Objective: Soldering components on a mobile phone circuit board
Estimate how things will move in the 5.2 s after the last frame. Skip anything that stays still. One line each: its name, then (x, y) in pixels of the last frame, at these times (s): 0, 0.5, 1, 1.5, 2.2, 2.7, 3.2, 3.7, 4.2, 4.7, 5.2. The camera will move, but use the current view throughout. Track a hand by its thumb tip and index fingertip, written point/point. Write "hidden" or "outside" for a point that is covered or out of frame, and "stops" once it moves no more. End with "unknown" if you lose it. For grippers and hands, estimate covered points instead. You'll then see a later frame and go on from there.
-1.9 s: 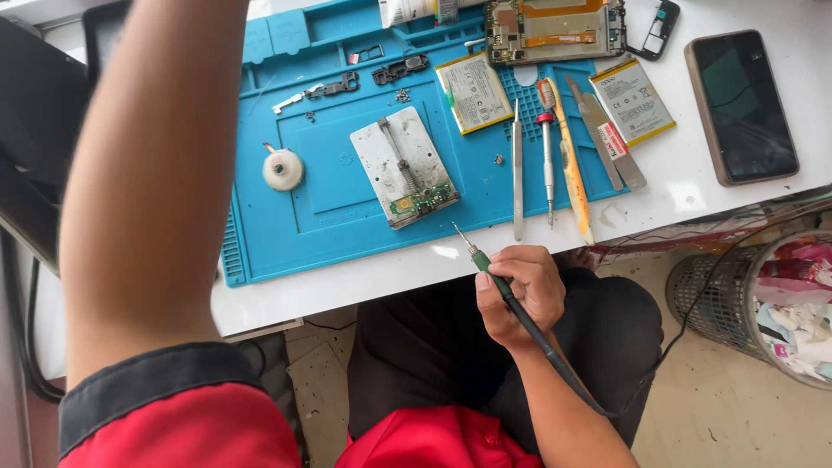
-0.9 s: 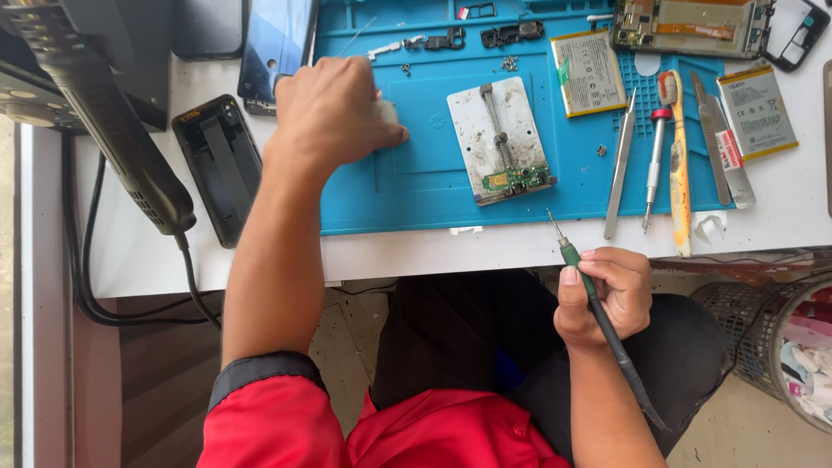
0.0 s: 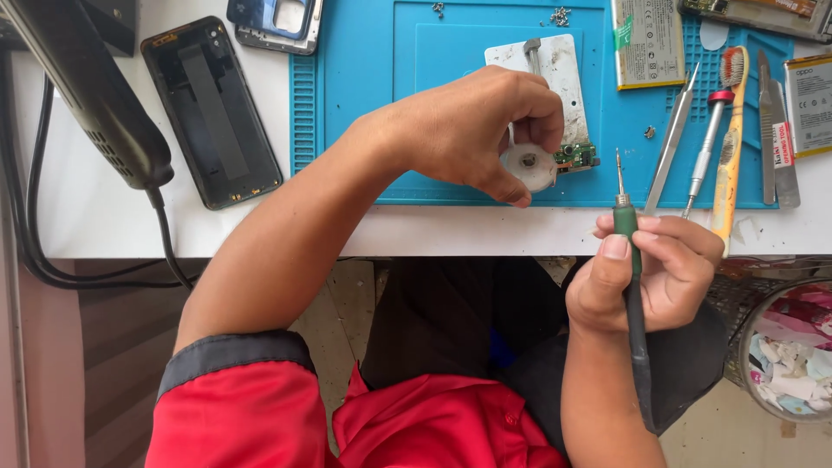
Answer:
green and black soldering iron: (633, 283) (607, 282) (601, 278) (595, 278) stops
right hand: (627, 241)/(643, 245) (594, 238)/(604, 239) (585, 236)/(600, 237) (577, 232)/(592, 237) (578, 234)/(590, 242) stops

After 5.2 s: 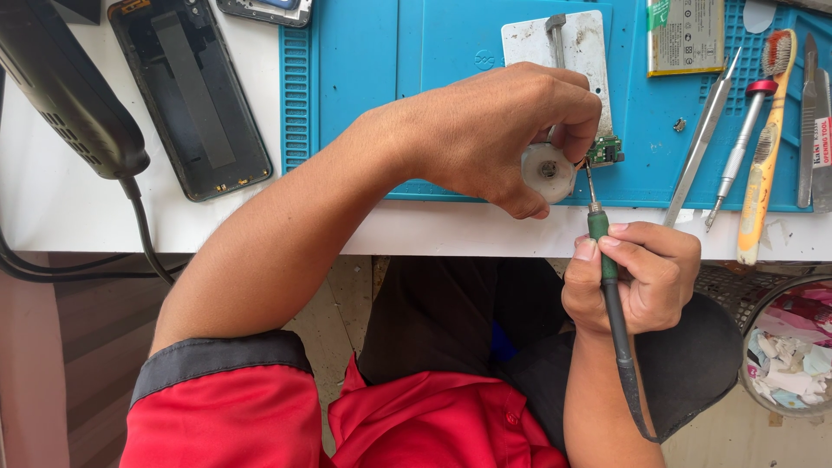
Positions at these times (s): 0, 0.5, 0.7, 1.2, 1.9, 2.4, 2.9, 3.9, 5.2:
white spool of desoldering wick: (547, 172) (548, 171) (547, 171) (549, 163) (554, 151) (556, 150) (555, 147) (553, 153) (548, 156)
left hand: (532, 218)/(565, 164) (532, 220)/(564, 164) (530, 218)/(564, 165) (530, 211)/(566, 150) (542, 204)/(576, 138) (539, 203)/(576, 138) (544, 200)/(578, 135) (529, 201)/(572, 142) (523, 203)/(565, 148)

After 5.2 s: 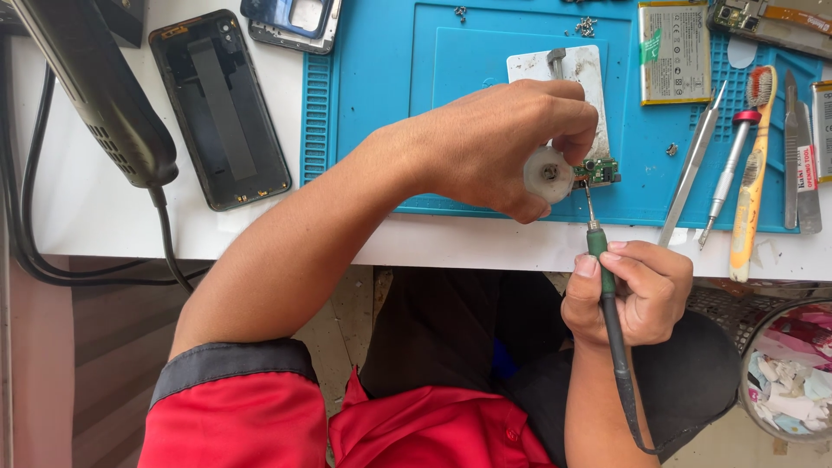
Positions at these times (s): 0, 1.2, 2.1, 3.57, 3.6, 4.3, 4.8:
right hand: (594, 255)/(611, 262) (590, 252)/(607, 256) (590, 251)/(602, 258) (583, 250)/(595, 259) stops

